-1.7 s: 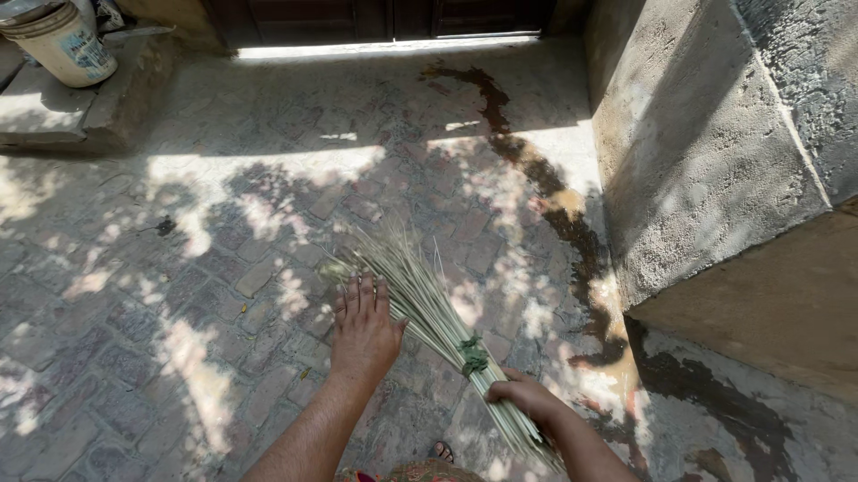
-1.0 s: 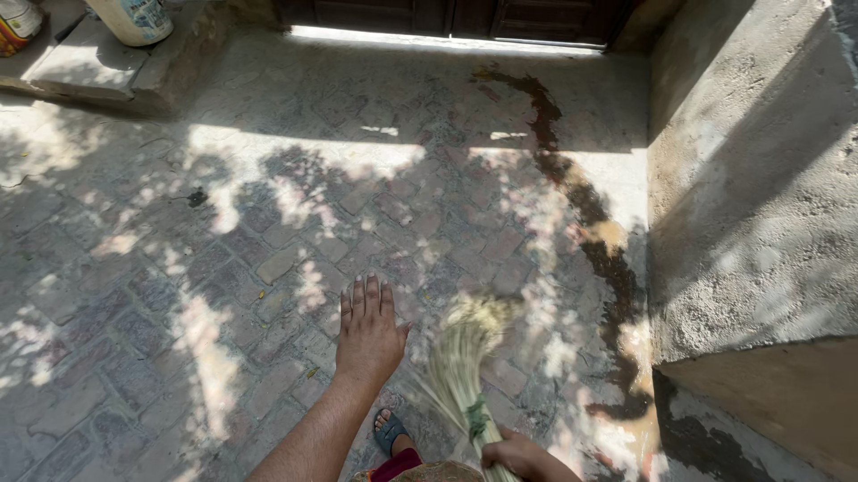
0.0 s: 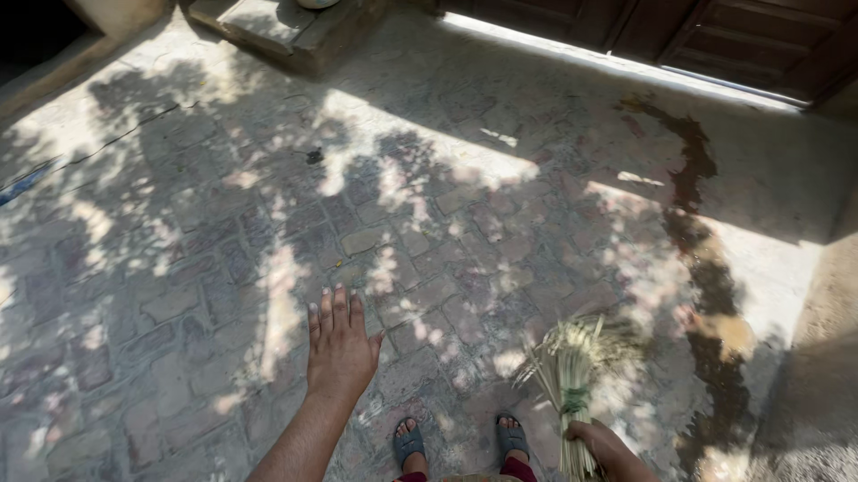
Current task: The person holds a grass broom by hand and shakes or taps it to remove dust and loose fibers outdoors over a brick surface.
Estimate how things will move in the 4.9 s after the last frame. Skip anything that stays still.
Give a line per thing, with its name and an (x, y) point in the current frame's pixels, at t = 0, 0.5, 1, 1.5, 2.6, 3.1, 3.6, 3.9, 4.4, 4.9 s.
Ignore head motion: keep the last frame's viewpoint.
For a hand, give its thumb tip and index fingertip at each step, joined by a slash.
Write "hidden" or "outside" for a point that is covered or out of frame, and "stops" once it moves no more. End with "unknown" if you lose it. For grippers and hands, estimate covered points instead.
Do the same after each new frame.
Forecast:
grass broom with green tie: (574, 382) (462, 321) (479, 387) (372, 302) (277, 339) (308, 383) (126, 377) outside (185, 305) outside
left hand: (378, 334)/(351, 297) (398, 363)/(354, 336) (349, 430)/(299, 415) (318, 436)/(262, 428) (241, 451)/(186, 443) (138, 473)/(76, 466) outside outside outside outside
right hand: (569, 428)/(573, 438) (557, 401)/(535, 355) (577, 358)/(545, 351) (493, 313)/(459, 299) (406, 352)/(371, 335) (401, 364)/(389, 357) (233, 400)/(210, 370) outside (250, 328)/(246, 303) (36, 405)/(13, 390)

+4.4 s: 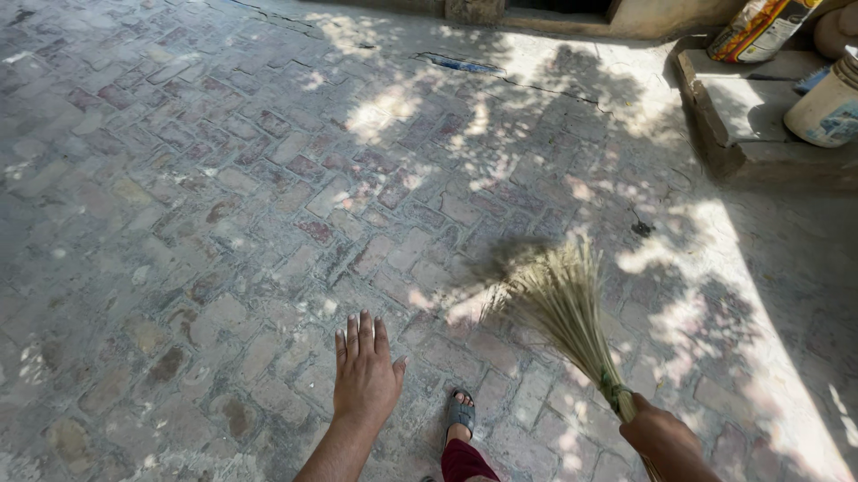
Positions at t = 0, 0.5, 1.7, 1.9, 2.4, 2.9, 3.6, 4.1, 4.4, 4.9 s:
grass broom with green tie: (585, 341) (407, 253) (292, 164) (252, 194) (451, 150) (232, 81) (373, 48) (240, 9) (327, 7) outside
left hand: (403, 360)/(376, 322) (423, 257)/(396, 226) (325, 143)/(303, 112) (295, 134)/(273, 101) (267, 111)/(244, 83) (238, 86)/(216, 64) (239, 31)/(221, 13) outside outside outside
right hand: (629, 428)/(630, 395) (495, 336)/(480, 300) (373, 225)/(361, 206) (337, 224)/(335, 216) (449, 185)/(462, 192) (281, 127)/(289, 117) (362, 67)/(367, 82) (266, 37)/(284, 41) (335, 30)/(338, 44) outside

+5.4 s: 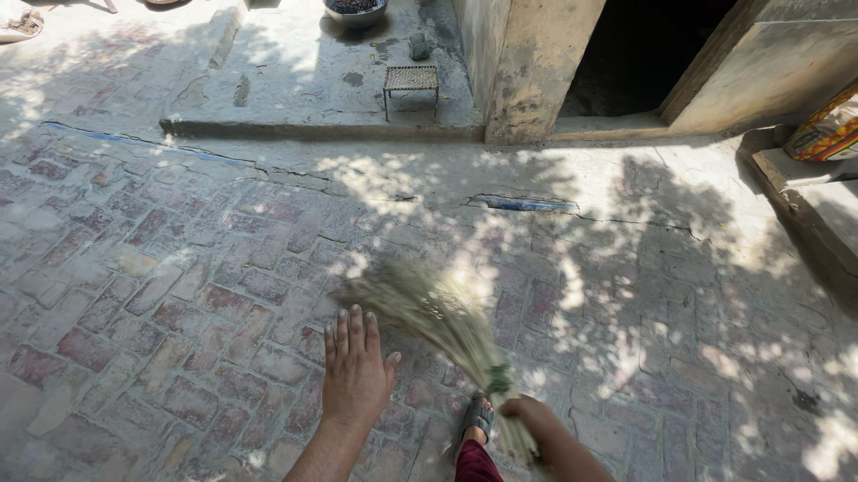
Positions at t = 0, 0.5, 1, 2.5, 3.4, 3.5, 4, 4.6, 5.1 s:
grass broom with green tie: (459, 335) (567, 226) (467, 168) (544, 102) (698, 5) outside outside outside outside
left hand: (394, 355)/(367, 316) (452, 216)/(429, 183) (465, 116)/(452, 88) (484, 35)/(481, 15) (637, 24)/(626, 33) (663, 13)/(646, 41) outside outside outside/(696, 6)
right hand: (505, 408)/(500, 409) (552, 264)/(566, 267) (489, 213)/(494, 223) (546, 140)/(543, 145) (652, 44)/(664, 60) (650, 21)/(666, 31) (650, 3)/(663, 20) outside outside

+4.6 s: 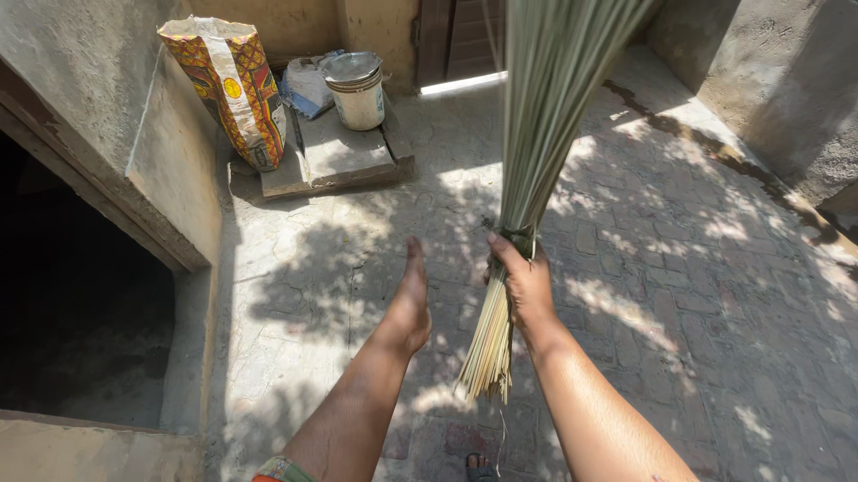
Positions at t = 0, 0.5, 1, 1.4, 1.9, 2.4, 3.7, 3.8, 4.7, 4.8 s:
grass broom with green tie: (539, 141) (658, 202) (694, 216) (671, 189) (683, 161) (691, 188) (667, 163) (668, 162) (660, 209) (655, 218)
left hand: (410, 242)/(414, 255) (408, 295)/(457, 295) (393, 267)/(393, 281) (417, 259)/(444, 264) (415, 267)/(429, 273) (408, 284)/(415, 295) (415, 269)/(442, 270) (416, 270)/(443, 271) (415, 273)/(437, 278) (435, 263)/(427, 275)
right hand: (489, 242)/(493, 246) (548, 239)/(549, 240) (594, 238)/(590, 240) (588, 229)/(580, 231) (581, 221)/(585, 223) (578, 226)/(586, 226) (543, 234)/(548, 233) (542, 239)/(546, 235) (551, 246)/(557, 246) (550, 259)/(552, 256)

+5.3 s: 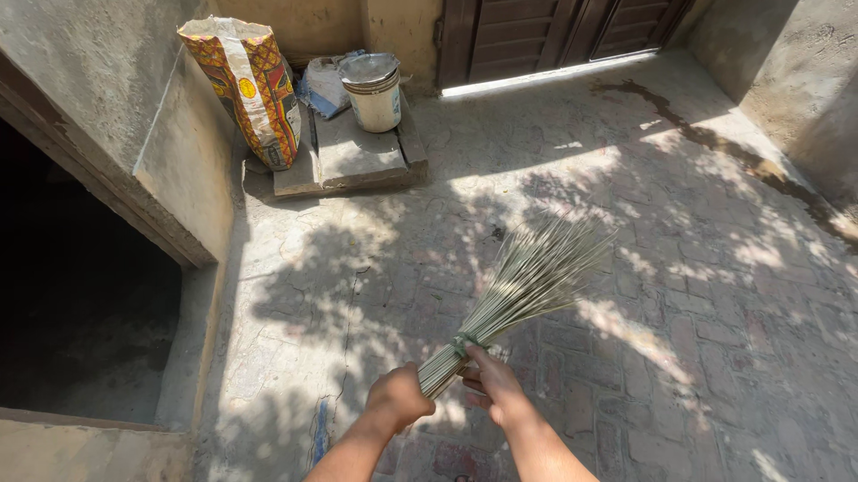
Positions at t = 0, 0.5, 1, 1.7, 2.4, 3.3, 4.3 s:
grass broom with green tie: (499, 308) (392, 439) (358, 362) (235, 331) (315, 285) (214, 220) (270, 250)
left hand: (424, 405)/(412, 381) outside/(278, 479) outside/(261, 462) (151, 477)/(129, 466) (296, 374)/(281, 367) (187, 314)/(167, 310) (234, 313)/(231, 307)
right hand: (475, 341)/(470, 351) (513, 409)/(511, 409) (493, 431)/(491, 425) (468, 418)/(466, 415) (495, 316)/(493, 319) (384, 254)/(398, 237) (338, 205)/(339, 166)

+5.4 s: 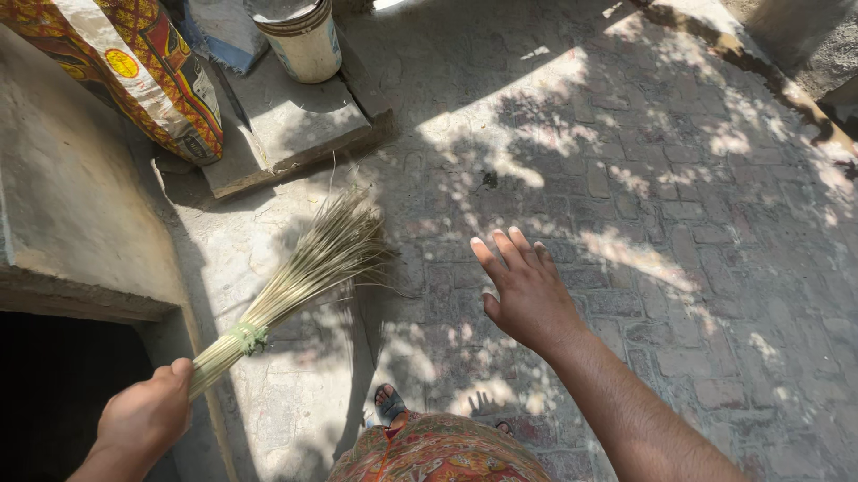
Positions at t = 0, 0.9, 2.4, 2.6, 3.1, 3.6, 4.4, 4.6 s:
grass broom with green tie: (292, 291) (400, 293) (639, 320) (583, 278) (795, 265) (558, 217) (606, 189) (586, 180)
left hand: (191, 386)/(177, 411) (315, 393)/(315, 383) (577, 379)/(559, 373) (556, 361)/(529, 352) (705, 313)/(691, 299) (550, 290)/(530, 283) (617, 261)/(597, 259) (616, 256)/(594, 260)
right hand: (490, 298)/(479, 246) (555, 326)/(562, 269) outside outside outside outside outside outside

